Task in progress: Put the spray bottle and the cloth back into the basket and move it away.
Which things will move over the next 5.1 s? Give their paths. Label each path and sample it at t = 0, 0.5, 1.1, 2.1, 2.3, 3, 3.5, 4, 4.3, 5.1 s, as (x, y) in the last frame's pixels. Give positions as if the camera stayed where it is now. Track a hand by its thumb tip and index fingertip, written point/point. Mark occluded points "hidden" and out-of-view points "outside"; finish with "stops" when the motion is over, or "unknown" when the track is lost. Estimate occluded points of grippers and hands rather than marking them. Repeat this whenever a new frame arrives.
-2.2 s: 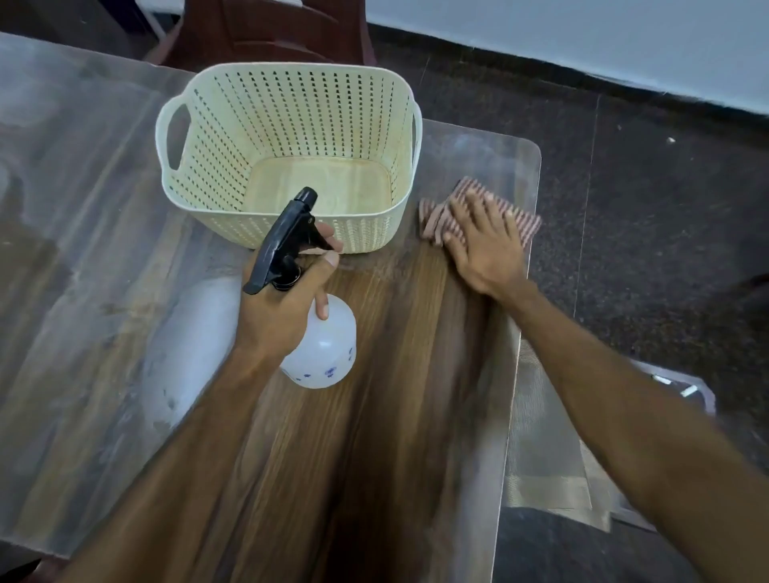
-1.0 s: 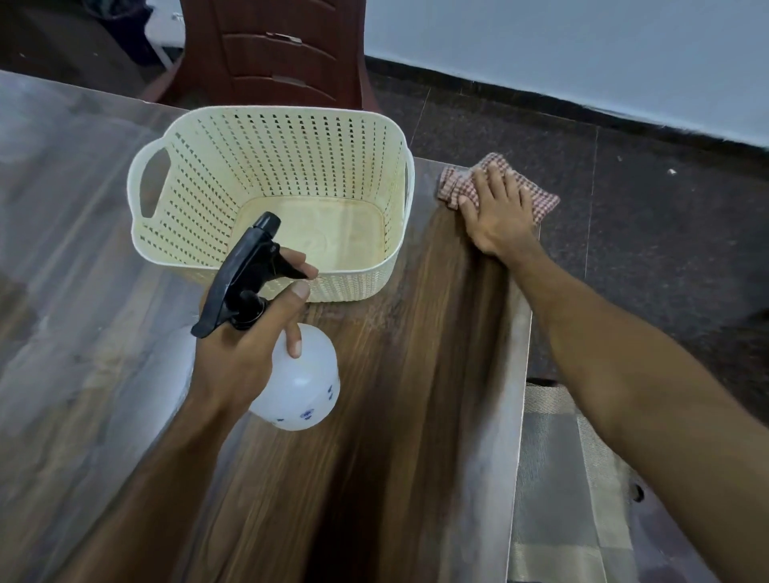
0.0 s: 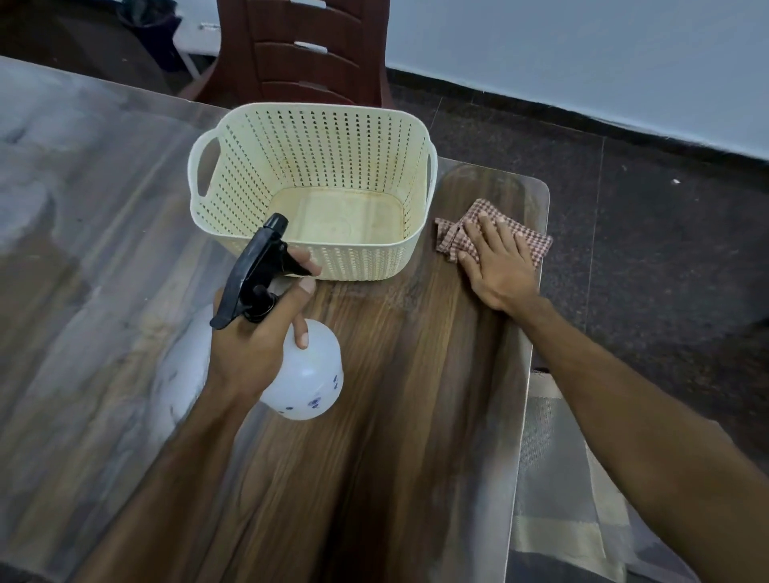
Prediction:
white spray bottle with black trigger: (288, 334) (285, 402) (206, 431) (264, 179) (270, 189) (260, 202) (721, 525) stops
red checkered cloth: (491, 237) (441, 335) (385, 370) (326, 165) (334, 190) (351, 231) (671, 486) stops
cream perforated plastic basket: (317, 190) (317, 190) (317, 190) (317, 190) (317, 190) (317, 190) (317, 193) (314, 198) (320, 233) (564, 536)
left hand: (306, 278)/(312, 286) (304, 344)/(308, 350) (222, 337)/(219, 322) (274, 107)/(261, 107) (288, 127)/(268, 120) (267, 215)/(251, 157) (181, 161)/(183, 163) (184, 175)/(204, 190) (176, 198)/(192, 224) (407, 440)/(423, 469)
right hand: (464, 252)/(472, 221) (412, 361)/(416, 323) (377, 355)/(373, 346) (352, 161)/(346, 147) (354, 186)/(352, 176) (329, 188)/(340, 175) (427, 168)/(440, 171) (428, 165)/(412, 196) (455, 191)/(437, 228) outside

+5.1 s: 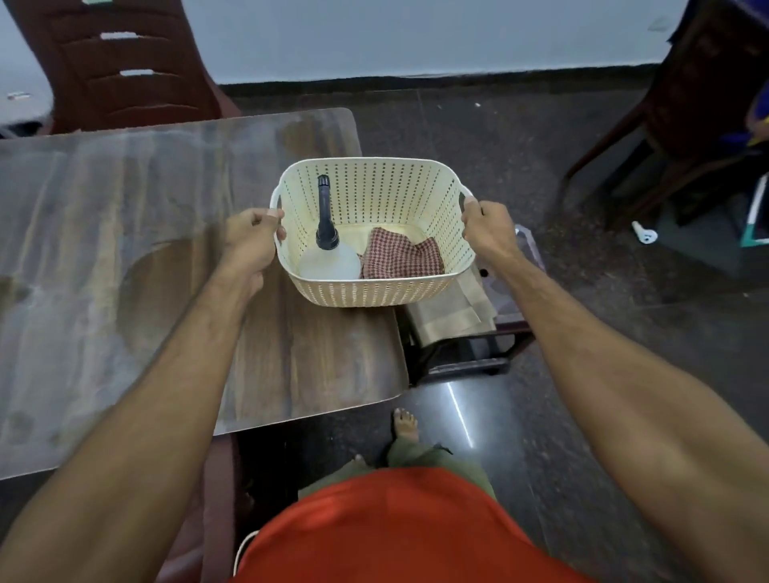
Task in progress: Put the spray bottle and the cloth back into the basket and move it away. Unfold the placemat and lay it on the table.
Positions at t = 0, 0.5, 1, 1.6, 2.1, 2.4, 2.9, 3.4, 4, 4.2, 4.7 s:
cream perforated plastic basket: (373, 232) (497, 251) (524, 256) (513, 261) (514, 263) (531, 259) stops
brown woven placemat: (447, 315) (447, 315) (447, 315) (447, 315) (447, 315) (447, 315) (447, 315) (426, 285) (426, 286) (426, 286) (427, 264)
brown woven placemat: hidden hidden hidden hidden hidden hidden (474, 271) (467, 276) (469, 267) (470, 267) (466, 243)
left hand: (275, 213)/(286, 217) (440, 224)/(449, 232) (489, 237)/(488, 242) (484, 243)/(483, 244) (485, 246)/(483, 246) (468, 259)/(472, 256) (412, 309)/(405, 310) (411, 316)/(398, 318) (412, 316)/(396, 310) (411, 316)/(398, 311) (416, 297)/(404, 288)
right hand: (469, 199)/(458, 225) (605, 228)/(591, 250) (615, 232)/(609, 243) (599, 235)/(594, 245) (602, 231)/(603, 237) (576, 227)/(574, 237) (489, 308)/(492, 311) (471, 311)/(484, 311) (468, 310)/(478, 305) (470, 310)/(477, 302) (473, 294)/(475, 283)

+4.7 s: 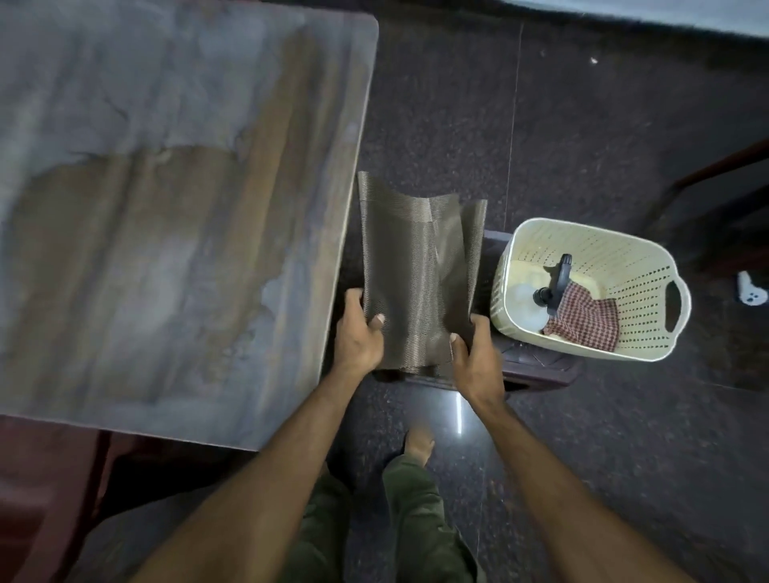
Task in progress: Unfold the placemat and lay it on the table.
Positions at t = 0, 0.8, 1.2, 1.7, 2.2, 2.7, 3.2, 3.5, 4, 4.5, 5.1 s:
brown woven placemat: (408, 276) (46, 242) outside (73, 222) (70, 224) (68, 223) (69, 223) (55, 211) (10, 198) outside outside
brown woven placemat: (471, 264) (212, 186) (151, 177) (230, 200) (236, 197) (224, 272) stops
left hand: (377, 316)/(368, 299) outside outside (27, 273)/(23, 263) (63, 273)/(47, 258) (65, 295)/(47, 268) (90, 325)/(73, 275) (43, 306)/(70, 296) outside outside outside
right hand: (456, 336)/(466, 320) (154, 295)/(164, 269) (81, 265)/(100, 235) (163, 251)/(187, 234) (144, 248)/(169, 211) (95, 262)/(134, 230) (104, 248)/(132, 223) (128, 225)/(153, 207) (108, 216)/(101, 208) outside outside

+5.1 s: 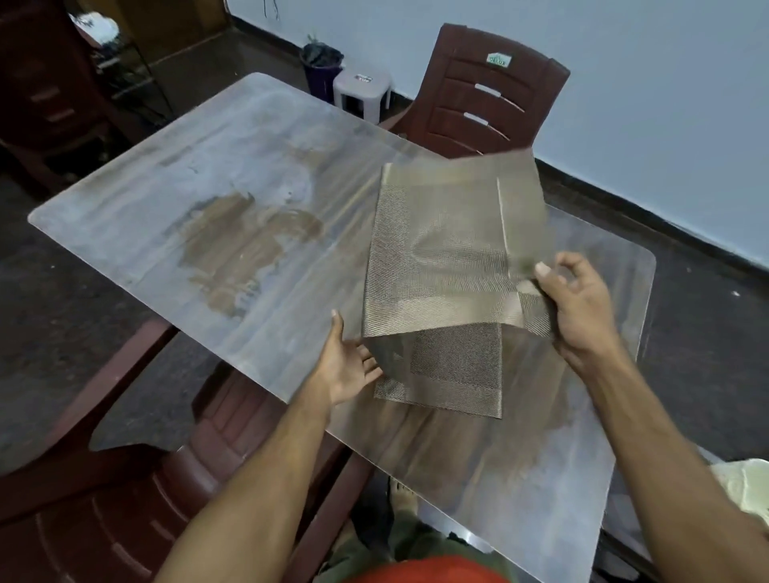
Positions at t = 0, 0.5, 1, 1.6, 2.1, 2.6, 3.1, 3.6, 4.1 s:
brown woven placemat: (457, 246) (482, 262) (444, 341) (455, 217) (433, 181) (433, 175) (433, 181) stops
left hand: (333, 310)/(382, 329) (381, 339)/(396, 347) (342, 341)/(342, 333) (345, 219)/(343, 212) (343, 182)/(337, 176) (417, 224)/(414, 200) (409, 227)/(412, 203) (413, 229)/(426, 193) (399, 236)/(424, 195)
right hand: (536, 265)/(549, 258) (571, 297)/(581, 287) (551, 391)/(546, 395) (540, 264)/(547, 259) (493, 227)/(503, 231) (451, 237)/(461, 214) (448, 247)/(457, 223) stops

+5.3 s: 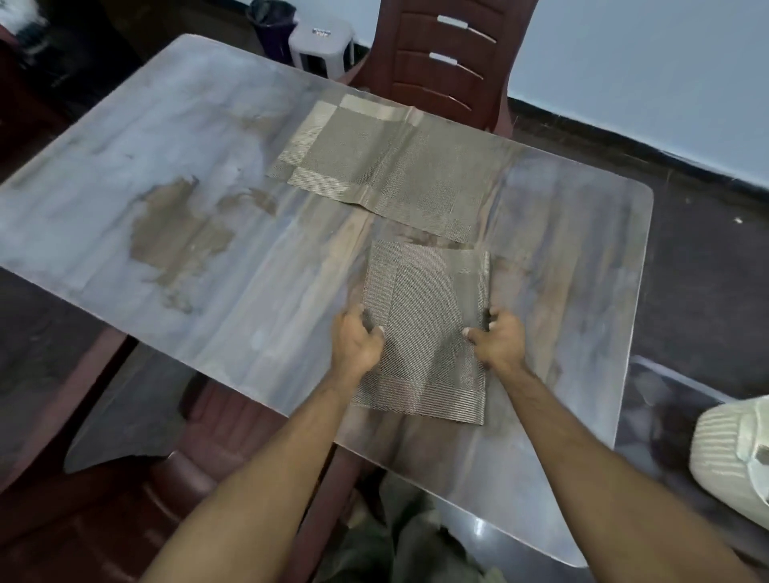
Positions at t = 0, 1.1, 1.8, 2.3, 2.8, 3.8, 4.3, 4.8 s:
brown woven placemat: (424, 331) (415, 324) (395, 326) (398, 252) (456, 272) (325, 327) (335, 322) (329, 320)
left hand: (378, 331)/(370, 313) (423, 296)/(423, 312) (418, 268)/(427, 286) (287, 359)/(312, 379) (320, 344)/(329, 342) (201, 368)/(166, 363) (300, 350)/(286, 318) (286, 331)/(255, 298)
right hand: (461, 331)/(481, 319) (421, 327)/(421, 303) (410, 237)/(406, 275) (463, 188)/(452, 203) (564, 281)/(557, 282) (419, 361)/(433, 365) (337, 390)/(347, 337) (328, 379)/(340, 325)

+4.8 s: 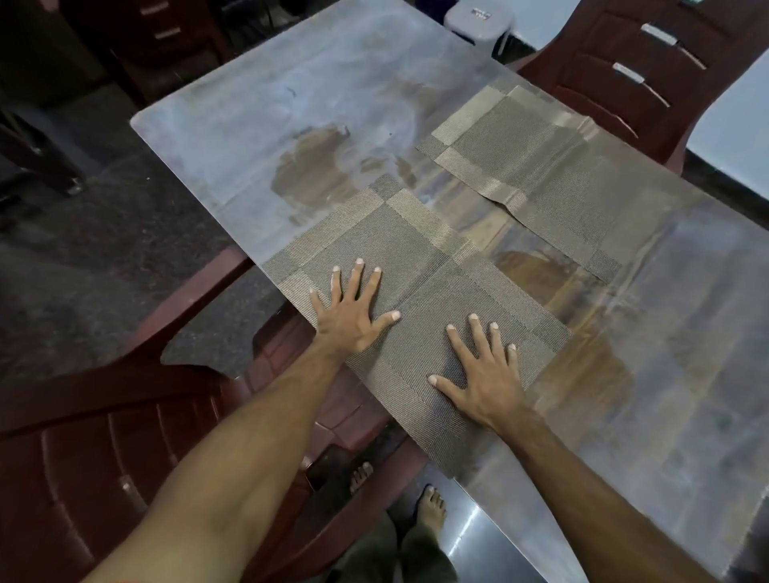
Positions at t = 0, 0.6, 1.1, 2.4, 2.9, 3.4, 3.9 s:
right hand: (432, 375)/(452, 323) (427, 370)/(448, 320) (427, 367)/(448, 316) (438, 382)/(456, 326) (439, 384)/(457, 328) (440, 386)/(458, 328) (449, 389)/(465, 333)

